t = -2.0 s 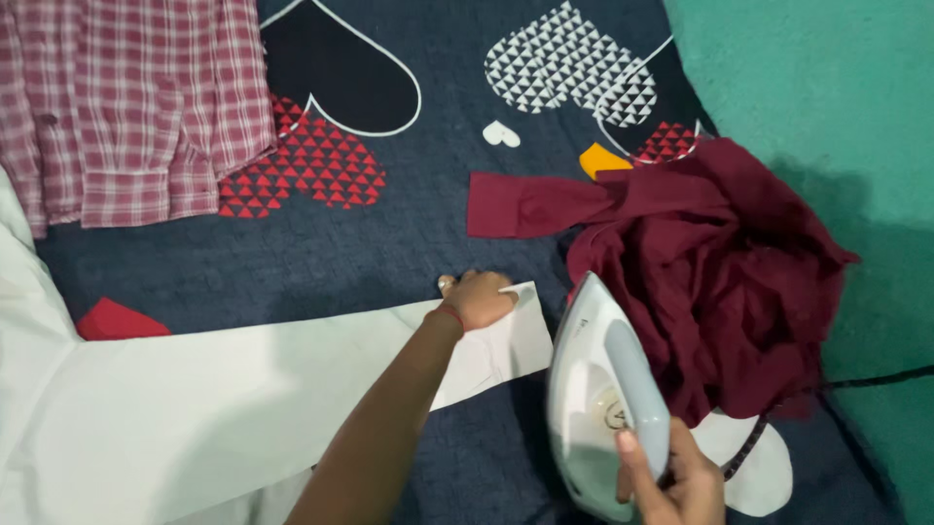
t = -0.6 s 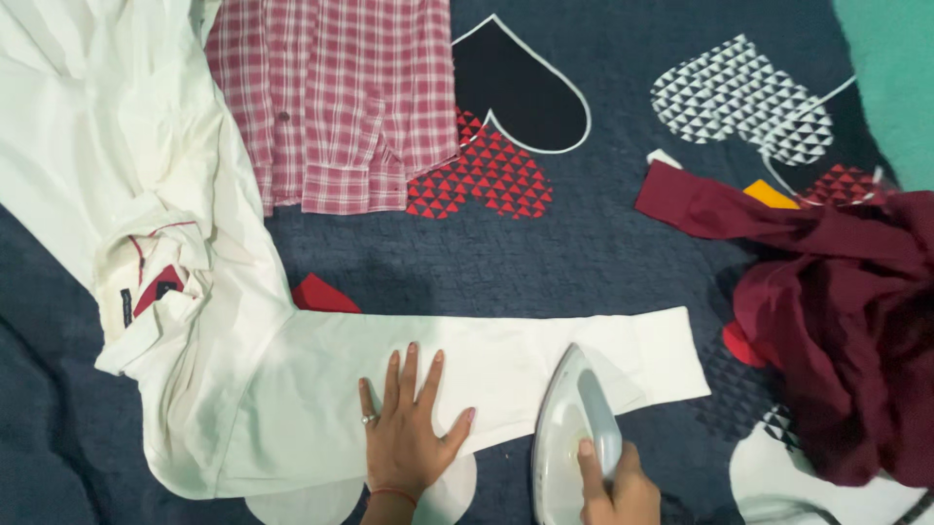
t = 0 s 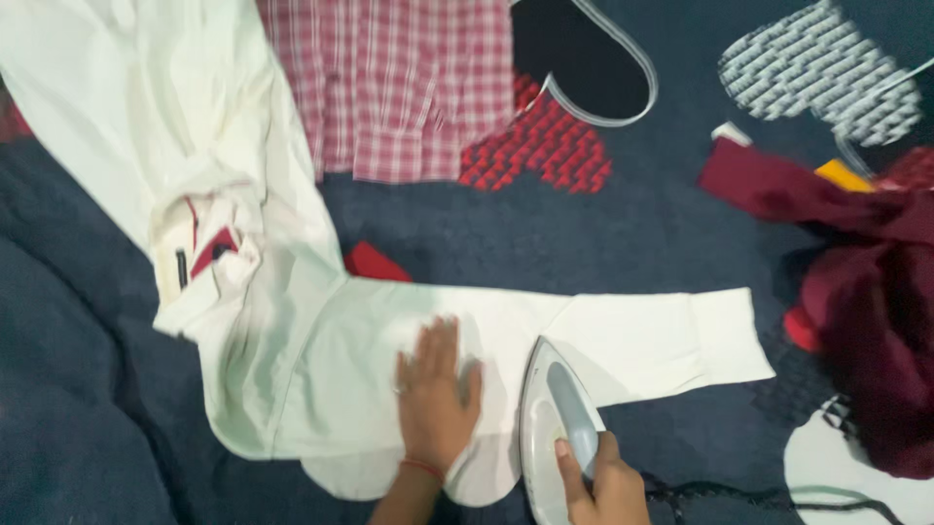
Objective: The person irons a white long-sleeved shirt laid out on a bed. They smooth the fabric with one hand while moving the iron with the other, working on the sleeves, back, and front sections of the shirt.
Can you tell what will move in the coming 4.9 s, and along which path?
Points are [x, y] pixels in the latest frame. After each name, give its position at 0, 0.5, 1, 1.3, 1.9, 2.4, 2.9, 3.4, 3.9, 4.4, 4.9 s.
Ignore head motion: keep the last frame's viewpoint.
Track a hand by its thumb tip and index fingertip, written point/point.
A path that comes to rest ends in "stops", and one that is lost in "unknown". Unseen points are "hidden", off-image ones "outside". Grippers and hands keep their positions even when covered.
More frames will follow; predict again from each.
white and grey clothes iron: [560, 435] [514, 358] [448, 304] [382, 472] [271, 472] [256, 479] [348, 461] [470, 345] [578, 316] [689, 359] outside
white long-sleeved shirt: [285, 265] [285, 265] [285, 265] [285, 265] [298, 283] [308, 272] [299, 260] stops
left hand: [476, 365]/[450, 317] [374, 367]/[347, 322] [367, 370]/[354, 327] [280, 391]/[276, 358] [246, 431]/[249, 419] [251, 406]/[253, 409] [323, 377]/[336, 347] [379, 382]/[367, 333] [379, 386]/[368, 334] [393, 390]/[382, 338] [443, 419]/[414, 381]
right hand: [562, 432]/[597, 426] [528, 344]/[549, 366] [473, 264]/[498, 291] [422, 442]/[459, 452] [324, 449]/[368, 455] [308, 442]/[350, 448] [377, 435]/[413, 440] [501, 315]/[536, 329] [610, 284]/[639, 313] [702, 315]/[728, 338] outside

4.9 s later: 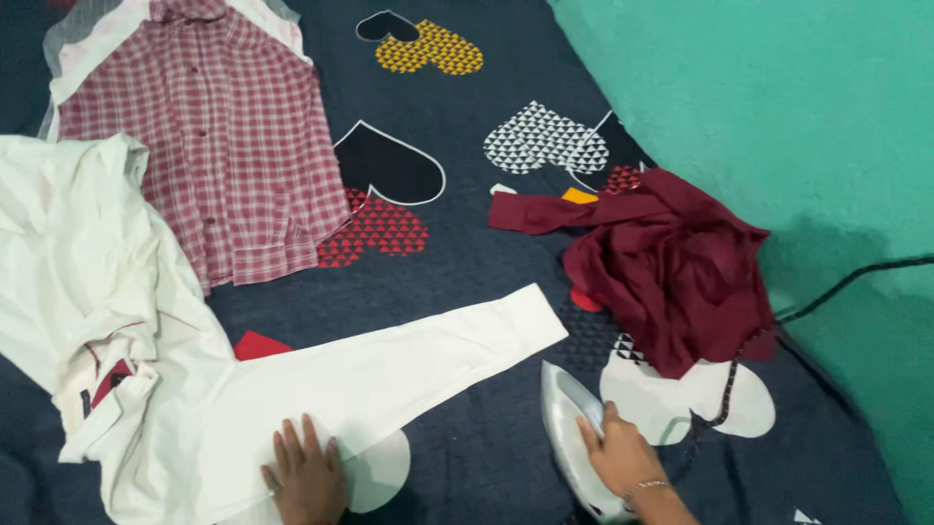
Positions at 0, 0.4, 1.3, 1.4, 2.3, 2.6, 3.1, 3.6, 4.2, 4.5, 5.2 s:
white and grey clothes iron: [578, 435] [641, 334] [555, 340] stops
white long-sleeved shirt: [175, 357] [175, 357] [175, 357] [175, 357] [201, 362] [227, 374] [171, 386] [40, 480] outside outside [40, 361]
left hand: [334, 442]/[302, 418] [415, 429]/[394, 393] [260, 469]/[232, 441] [191, 479]/[146, 465] [146, 367]/[115, 367] [191, 314]/[153, 306] [153, 330]/[155, 314] outside unknown
right hand: [583, 418]/[606, 415] [642, 369]/[644, 363] [459, 402]/[493, 369] [387, 406]/[403, 366] outside/[184, 514] [259, 443]/[239, 428] [192, 319]/[180, 283] [27, 412]/[67, 400] unknown

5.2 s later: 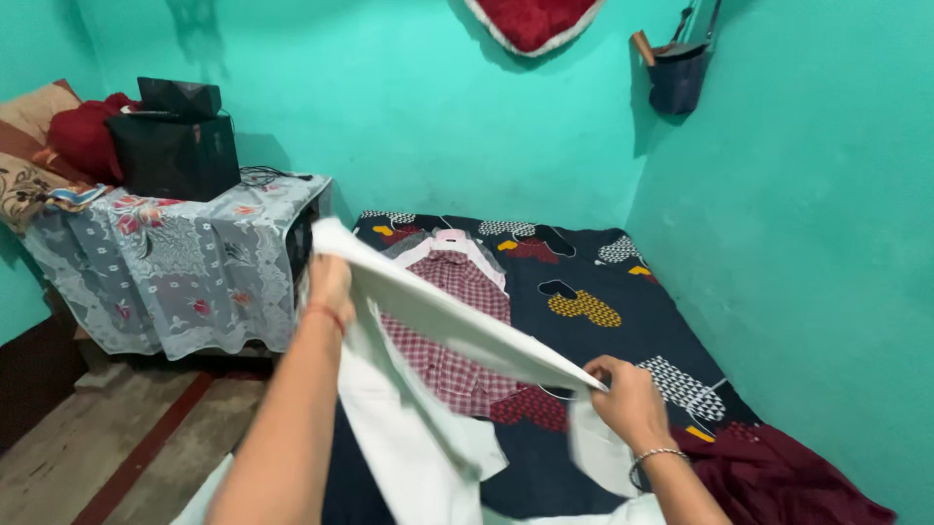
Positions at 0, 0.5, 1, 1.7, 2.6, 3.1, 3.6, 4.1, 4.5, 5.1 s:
white and grey clothes iron: [658, 492] [658, 492] [658, 492] [658, 492] [658, 492] [658, 492] outside [638, 480] [605, 473] [539, 475]
white long-sleeved shirt: [409, 365] [371, 281] [372, 385] [363, 406] [369, 425] stops
left hand: [332, 230]/[347, 233] [324, 237]/[333, 227] [336, 467]/[322, 468] [319, 496]/[303, 496] [423, 490]/[417, 458] [377, 493]/[355, 458] [501, 523]/[488, 484] [492, 493]/[478, 460] [494, 494]/[477, 458] [486, 491]/[475, 461]
right hand: [594, 386]/[586, 372] [605, 320]/[615, 322] outside/[575, 524] outside/[587, 486] [457, 509]/[461, 475] [547, 502]/[579, 479] outside [641, 498]/[660, 518] [610, 506]/[631, 518] [544, 516]/outside

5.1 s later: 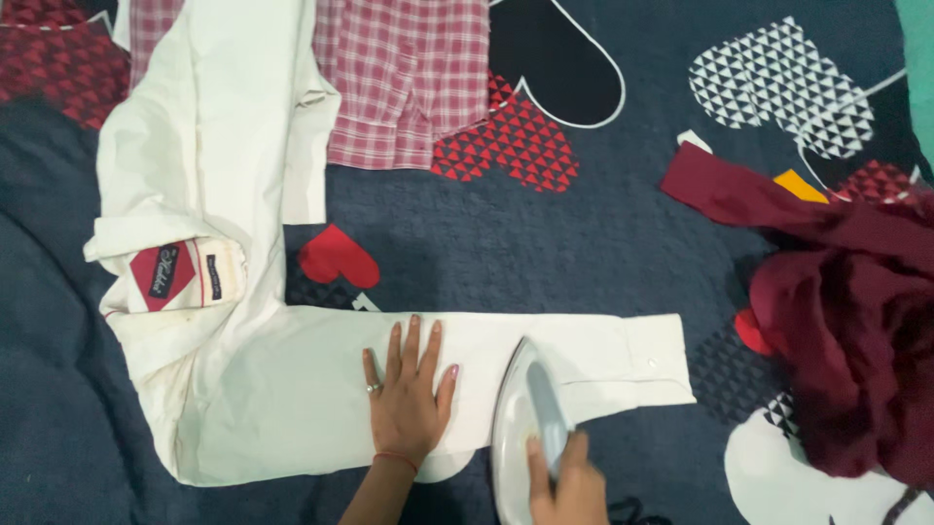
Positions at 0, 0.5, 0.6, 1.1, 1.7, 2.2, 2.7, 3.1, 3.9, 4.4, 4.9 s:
white and grey clothes iron: [528, 435] [452, 450] [448, 454] [371, 460] [264, 482] [227, 396] [220, 361] [293, 403] [453, 324] [558, 349] [586, 381]
white long-sleeved shirt: [255, 284] [255, 284] [255, 284] [255, 284] [255, 284] [259, 283] [236, 282] stops
left hand: [453, 366]/[436, 321] [330, 365]/[309, 321] [309, 376]/[283, 329] [308, 387]/[268, 338] [167, 414]/[123, 388] [148, 408]/[161, 401] [159, 420]/[126, 397] [245, 413]/[247, 369] [295, 412]/[282, 361] [372, 386]/[352, 337] [371, 379]/[351, 329]
right hand: [534, 427]/[563, 420] [468, 448]/[499, 443] [465, 447]/[496, 443] [398, 456]/[431, 451] [297, 470]/[344, 458] [259, 366]/[299, 380] [251, 336]/[292, 346] [323, 385]/[361, 386] [467, 302]/[505, 309] [575, 330]/[606, 342] [604, 370]/[636, 377]

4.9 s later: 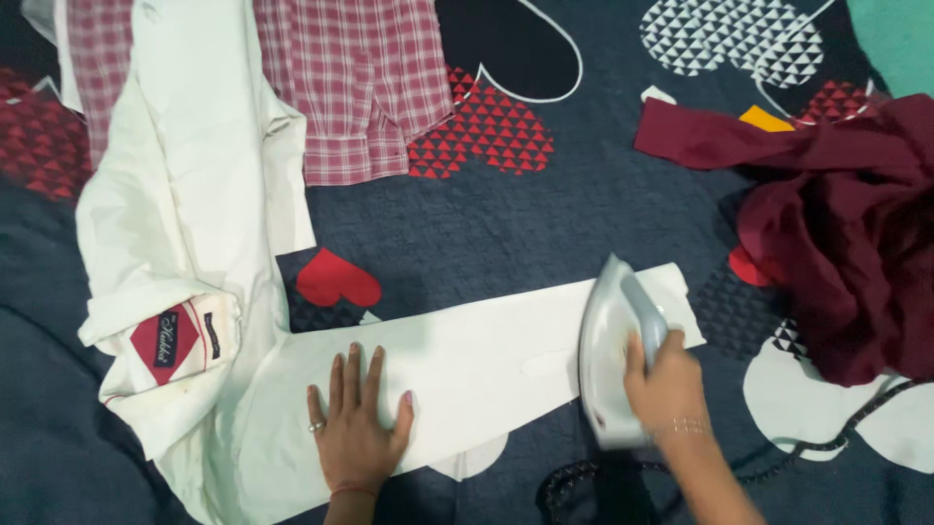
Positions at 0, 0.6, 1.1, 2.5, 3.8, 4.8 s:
white and grey clothes iron: [620, 353] [690, 310] [764, 453] [818, 375] stops
white long-sleeved shirt: [255, 318] [255, 318] [255, 318] [255, 318] hidden [267, 417]
left hand: [407, 396]/[378, 350] [413, 401]/[384, 353] [424, 387]/[385, 346] [428, 466]/[437, 404] unknown
right hand: [634, 339]/[666, 340] [703, 280]/[732, 286] [772, 431]/[800, 418] [654, 430]/[693, 381] unknown

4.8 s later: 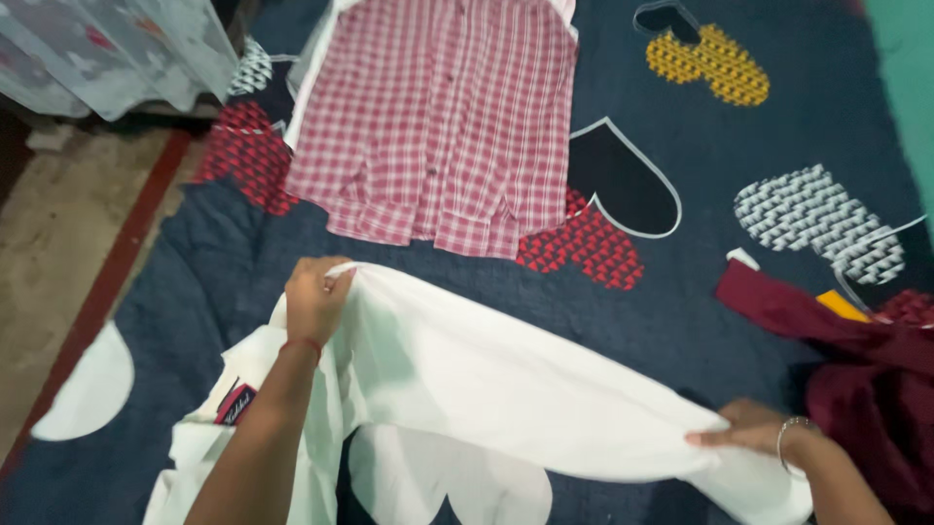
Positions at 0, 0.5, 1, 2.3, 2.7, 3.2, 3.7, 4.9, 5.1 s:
white and grey clothes iron: outside outside outside [752, 511] [726, 413] [695, 374] [633, 365] [499, 344] [481, 393]
white long-sleeved shirt: [358, 386] [379, 357] [382, 359] [382, 359] [382, 359] [382, 359] [382, 359] [382, 359] [370, 368]
left hand: [350, 275]/[346, 266] [404, 317]/[406, 285] [430, 320]/[409, 283] [534, 400]/[523, 352] [540, 393]/[523, 347] [542, 395]/[524, 349] [527, 388]/[526, 348] [368, 285]/[371, 272] [362, 274]/[374, 270]
right hand: [690, 439]/[711, 440] [741, 376]/[762, 399] [706, 379]/[763, 372] [798, 480]/[835, 496] [738, 366]/[743, 402] [712, 326]/[720, 362] [641, 308]/[657, 339] [484, 297]/[509, 320] [461, 344]/[492, 357]

